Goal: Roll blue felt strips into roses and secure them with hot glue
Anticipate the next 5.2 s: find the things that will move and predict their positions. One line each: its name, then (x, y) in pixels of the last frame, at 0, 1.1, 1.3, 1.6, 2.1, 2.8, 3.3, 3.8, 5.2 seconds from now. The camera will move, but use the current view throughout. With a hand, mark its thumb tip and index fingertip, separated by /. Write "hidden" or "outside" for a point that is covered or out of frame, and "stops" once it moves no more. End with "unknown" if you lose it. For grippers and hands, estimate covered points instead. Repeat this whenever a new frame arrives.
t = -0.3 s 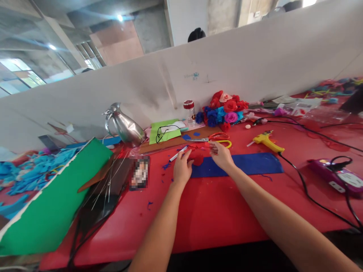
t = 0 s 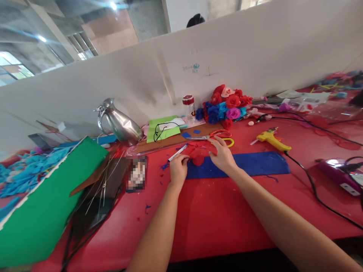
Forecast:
left hand: (186, 159)/(190, 158) (173, 156)/(174, 151) (183, 163)/(182, 160) (177, 156)/(177, 154) (183, 161)/(181, 159) (185, 162)/(187, 161) (181, 160)/(182, 154) (194, 170)/(194, 165) (189, 167)/(190, 164)
right hand: (212, 152)/(206, 141) (212, 146)/(213, 149) (213, 145)/(214, 148) (212, 147)/(214, 147) (210, 154)/(207, 152) (200, 170)/(200, 172) (208, 159)/(206, 154) (205, 166)/(205, 166) (219, 148)/(217, 150)

